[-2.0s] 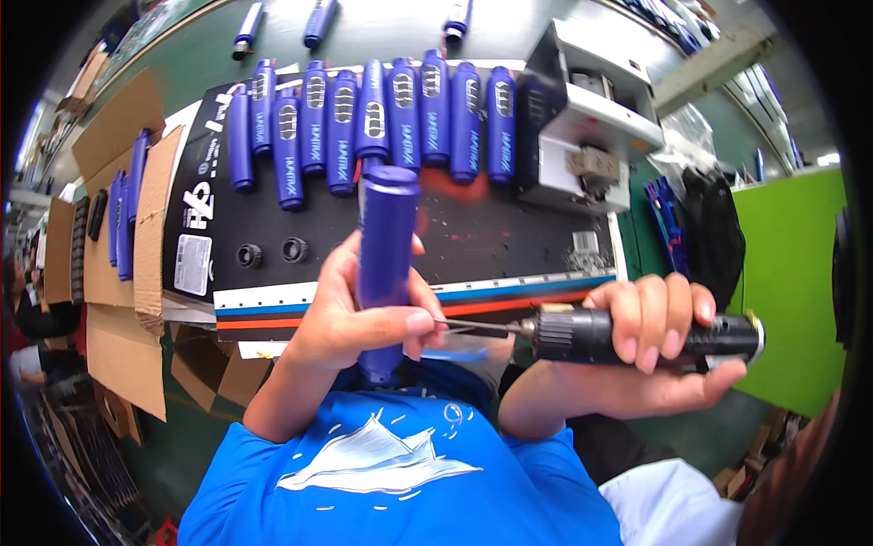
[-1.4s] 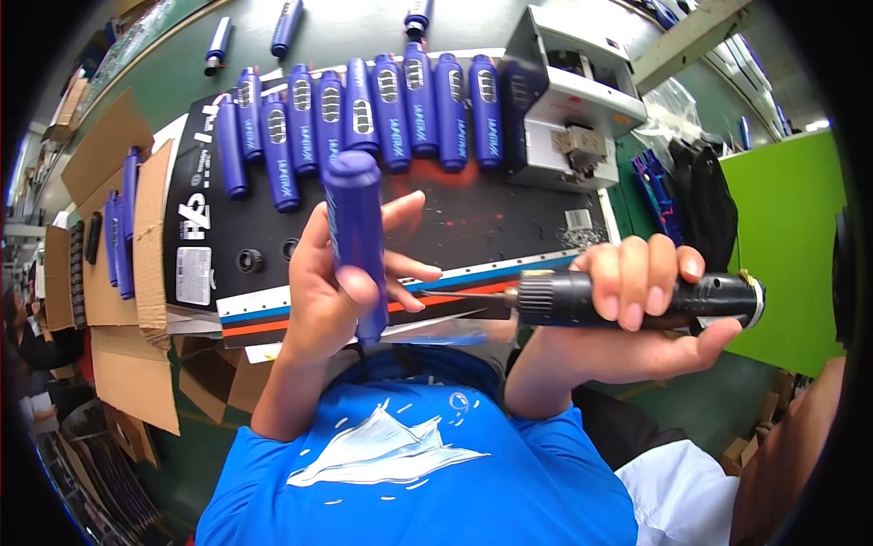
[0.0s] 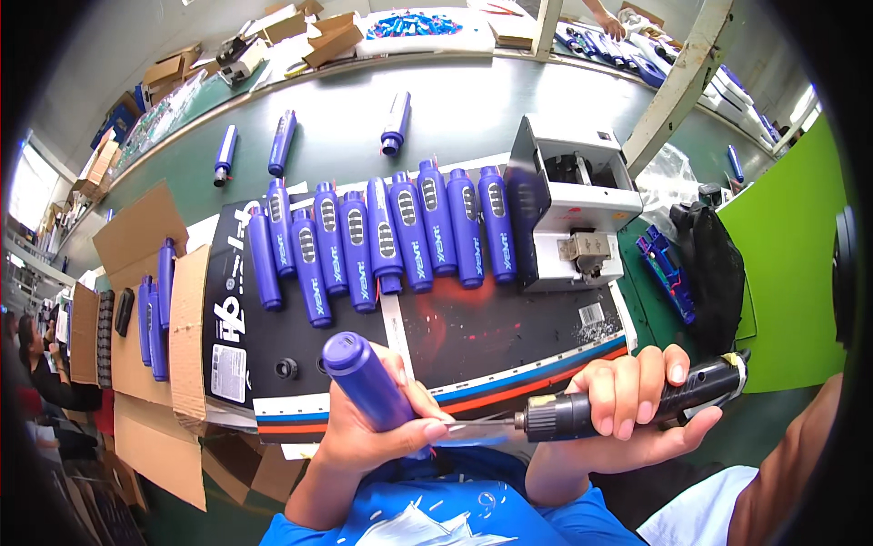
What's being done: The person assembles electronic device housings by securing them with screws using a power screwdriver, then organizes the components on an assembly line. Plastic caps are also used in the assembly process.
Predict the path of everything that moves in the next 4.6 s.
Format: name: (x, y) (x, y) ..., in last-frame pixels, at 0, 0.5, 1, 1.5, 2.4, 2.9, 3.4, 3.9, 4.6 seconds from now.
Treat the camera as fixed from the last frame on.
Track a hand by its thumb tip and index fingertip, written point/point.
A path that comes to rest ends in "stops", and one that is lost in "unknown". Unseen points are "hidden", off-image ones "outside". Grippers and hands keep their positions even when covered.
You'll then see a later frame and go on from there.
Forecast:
black power screwdriver: (630, 400) (628, 411) (595, 469) (572, 488) (557, 394) (453, 420) (542, 386) (290, 222) (364, 158)
purple device housing: (375, 392) (349, 360) (347, 338) (356, 333) (249, 359) (283, 386) (307, 364) (328, 353) (362, 306)
black plastic cap: hidden hidden hidden hidden (342, 365) (358, 369) (374, 373) hidden hidden
left hand: (435, 430)/(392, 375) (306, 371)/(364, 317) (311, 323)/(342, 283) (328, 327)/(356, 285) (188, 350)/(222, 331) (300, 394)/(312, 356) (328, 369)/(324, 339) (370, 334)/(361, 326) (398, 306)/(385, 291)
right hand: (715, 409)/(677, 371) (722, 427)/(688, 378) (660, 534)/(649, 460) outside/(604, 487) (507, 401)/(527, 367) (406, 452)/(424, 354) (491, 411)/(501, 335) (315, 292)/(328, 233) (353, 207)/(376, 171)

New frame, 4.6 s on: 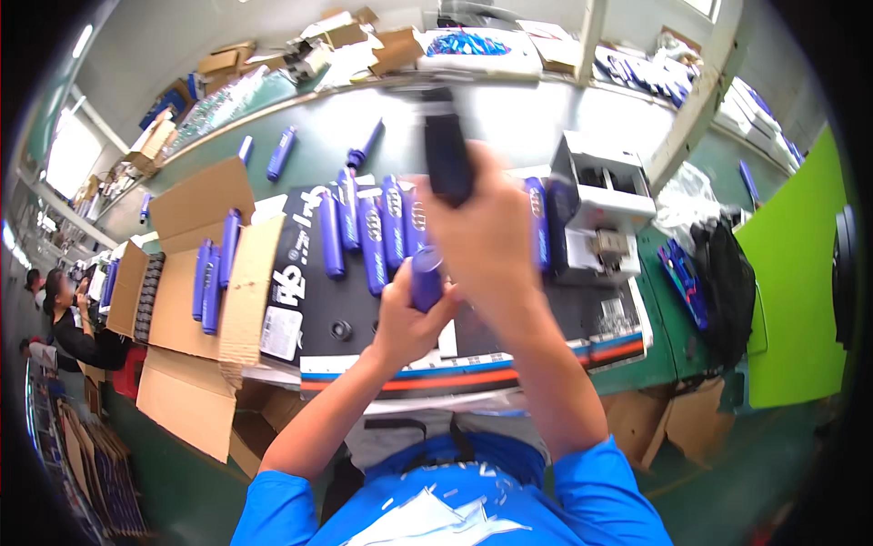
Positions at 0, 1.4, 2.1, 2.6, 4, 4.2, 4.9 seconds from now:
black power screwdriver: (447, 157) (696, 331) (572, 365) (586, 362) (600, 365) stops
purple device housing: (427, 277) (343, 123) stops
purple device housing: (244, 150) (244, 150) (289, 144) (282, 143) (316, 178) (309, 175) (273, 257)
purple device housing: (281, 153) (281, 153) (319, 148) (304, 144) (327, 177) (310, 189) (262, 129)
purple device housing: (366, 143) (366, 143) hidden hidden (327, 190) (318, 212) (314, 219)
left hand: (456, 282)/(446, 269) (267, 138)/(246, 147) (315, 157)/(311, 133) (305, 162)/(298, 139) (316, 219)/(295, 190) (313, 213)/(297, 206) (291, 140)/(274, 144)
right hand: (437, 192)/(455, 168) (701, 349)/(686, 334) (548, 389)/(545, 374) (553, 392)/(555, 372) (572, 389)/(574, 368) stops

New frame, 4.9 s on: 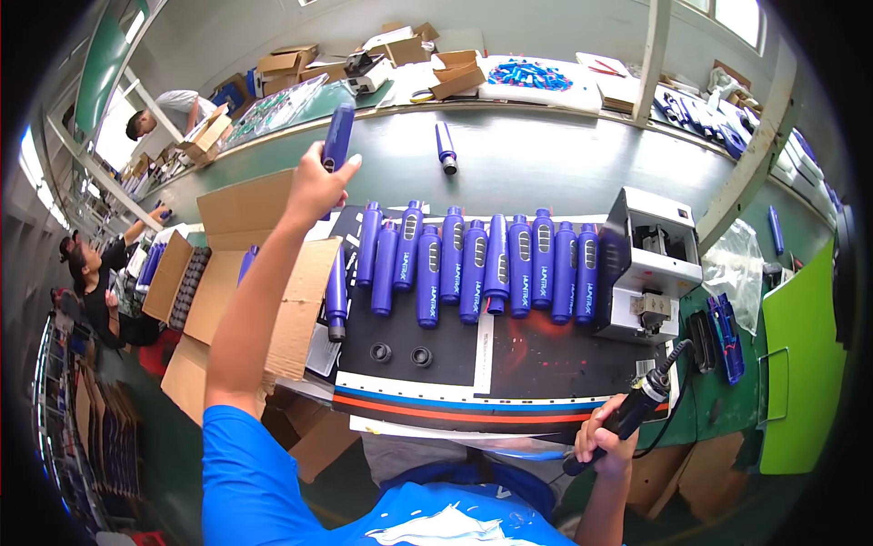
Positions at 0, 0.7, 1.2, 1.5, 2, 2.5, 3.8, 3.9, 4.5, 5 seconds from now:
black power screwdriver: (625, 416) (663, 432) (640, 434) (645, 434) (735, 454) (750, 296) (737, 322) (731, 350) (643, 409) (612, 394)
purple device housing: (336, 289) (336, 289) (336, 289) (405, 209) (468, 167) stops
purple device housing: (334, 153) (451, 337) (338, 312) (376, 272) (495, 142) (484, 261) (494, 273) (496, 271) (505, 273) (510, 278)
left hand: (359, 158)/(341, 159) (456, 348)/(447, 297) (343, 334)/(325, 318) (394, 291)/(375, 266) (511, 165)/(493, 156) (485, 245)/(507, 239) (498, 253)/(506, 255) (495, 248)/(509, 253) (499, 248)/(506, 243) (504, 256)/(511, 246)
right hand: (598, 434)/(603, 416) (647, 437)/(654, 416) (620, 445)/(627, 425) (625, 449)/(631, 429) (731, 454)/(740, 429) (725, 268)/(730, 275) (739, 295)/(726, 300) (762, 343)/(738, 320) (686, 489)/(685, 392) (634, 476)/(641, 382)

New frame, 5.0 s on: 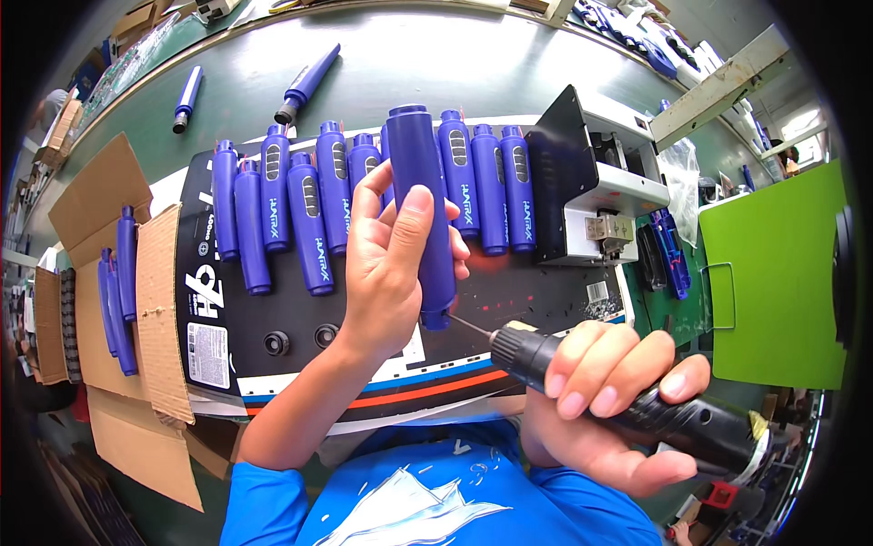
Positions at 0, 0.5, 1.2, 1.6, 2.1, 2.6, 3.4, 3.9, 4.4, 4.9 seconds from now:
black power screwdriver: (634, 399) (641, 453) (577, 374) (507, 379) (520, 353) (615, 273) (729, 195) (644, 388) (636, 367) (641, 366)
purple device housing: (308, 83) (308, 83) (308, 83) (308, 83) (308, 83) (308, 83) (308, 83) (266, 89) (214, 101) (251, 68)
purple device housing: (421, 216) (387, 348) (477, 303) (491, 351) (516, 327) (526, 328) (520, 196) (372, 31) stops
purple device housing: (225, 199) (225, 199) (225, 199) (225, 199) (225, 199) (225, 199) (225, 199) (225, 199) (225, 199) (235, 42)
black plastic cap: (325, 336) (325, 336) (325, 336) (385, 332) (478, 322) (482, 311) (491, 287) (429, 44) stops
left hand: (413, 188)/(416, 168) (402, 233)/(394, 191) (438, 310)/(407, 277) (475, 334)/(428, 284) (494, 332)/(457, 282) (490, 328)/(468, 282) (483, 186)/(469, 177) (285, 74)/(286, 62) (209, 125)/(194, 135) outside
right hand: (677, 495)/(680, 389) (683, 522)/(697, 432) (527, 381)/(544, 338) (458, 414)/(464, 361) (487, 388)/(487, 328) (557, 308)/(576, 244) (693, 171)/(699, 145) (646, 378)/(652, 355) (628, 358)/(632, 334) (628, 361)/(638, 337)

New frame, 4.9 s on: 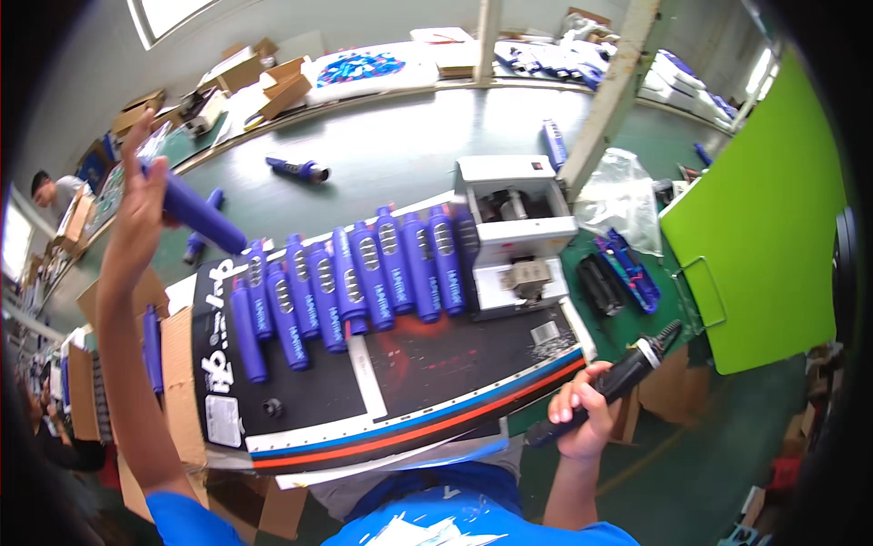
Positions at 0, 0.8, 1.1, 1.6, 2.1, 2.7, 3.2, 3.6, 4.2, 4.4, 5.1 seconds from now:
black power screwdriver: (600, 392) (642, 240) (634, 231) (664, 323) (634, 246) (602, 443) (570, 462) (557, 459) (558, 459) (547, 471) (561, 423)
purple device housing: (198, 213) (415, 528) (345, 438) (346, 380) (355, 389) (356, 361) (330, 388) (335, 390) (339, 393) (341, 388) (245, 401)
left hand: (158, 155)/(158, 122) (454, 534)/(462, 513) (382, 468)/(372, 428) (350, 408)/(349, 346) (360, 417)/(370, 371) (337, 345)/(371, 327) (361, 386)/(350, 344) (368, 401)/(358, 354) (364, 411)/(355, 368) (374, 409)/(361, 365) (275, 416)/(252, 412)
right hand: (584, 389)/(592, 364) (599, 221)/(610, 213) (583, 212)/(591, 210) (680, 304)/(668, 287) (584, 224)/(592, 237) (696, 469)/(662, 407) (651, 504)/(622, 439) (636, 505)/(605, 434) (628, 514)/(600, 439) (604, 526)/(578, 453) (603, 422)/(592, 386)

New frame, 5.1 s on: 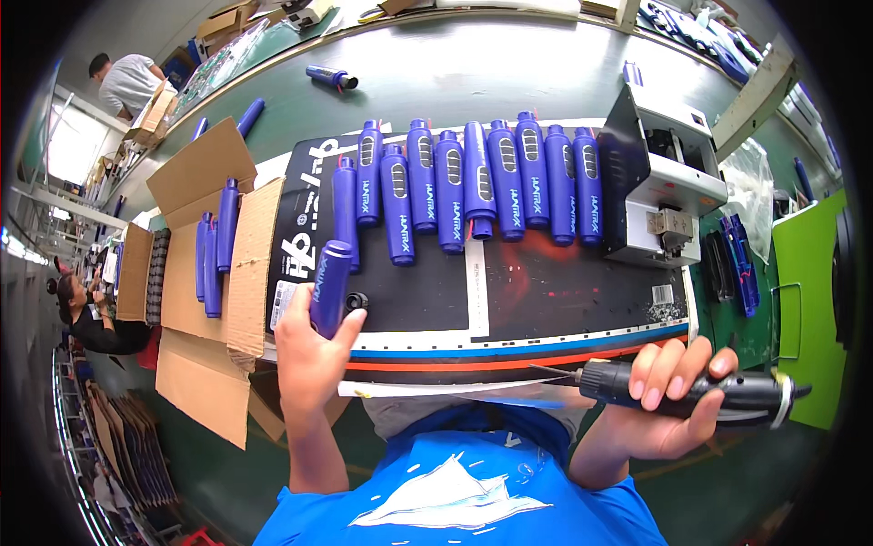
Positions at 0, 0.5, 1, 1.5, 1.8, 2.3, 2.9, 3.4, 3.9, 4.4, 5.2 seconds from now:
black power screwdriver: (682, 392) (641, 398) (531, 368) (631, 348) (664, 332) (345, 197) (377, 215) (368, 167) (731, 364) (666, 385) (671, 358)
purple device housing: (329, 288) (399, 255) (397, 306) (408, 274) (418, 280) hidden hidden hidden (433, 168) (371, 89) (376, 84)
black plastic cap: (357, 300) (357, 300) (415, 300) (471, 299) (472, 301) hidden hidden hidden (461, 270) (376, 119) (378, 112)
left hand: (356, 312)/(330, 303) (443, 270)/(416, 235) (464, 331)/(437, 265) (448, 283)/(438, 257) (475, 298)/(458, 272) (490, 302)/(488, 288) (494, 309)/(499, 282) (495, 287)/(507, 265) (457, 136)/(458, 146) (383, 84)/(368, 77) (236, 240)/(209, 229)
right hand: (722, 403)/(719, 362) (593, 387)/(630, 340) (472, 401)/(513, 306) (575, 359)/(604, 284) (591, 344)/(617, 277) (358, 208)/(358, 179) (394, 217)/(389, 195) (399, 183)/(400, 155) (706, 367)/(714, 335) (641, 391)/(650, 366) (666, 357)/(671, 330)

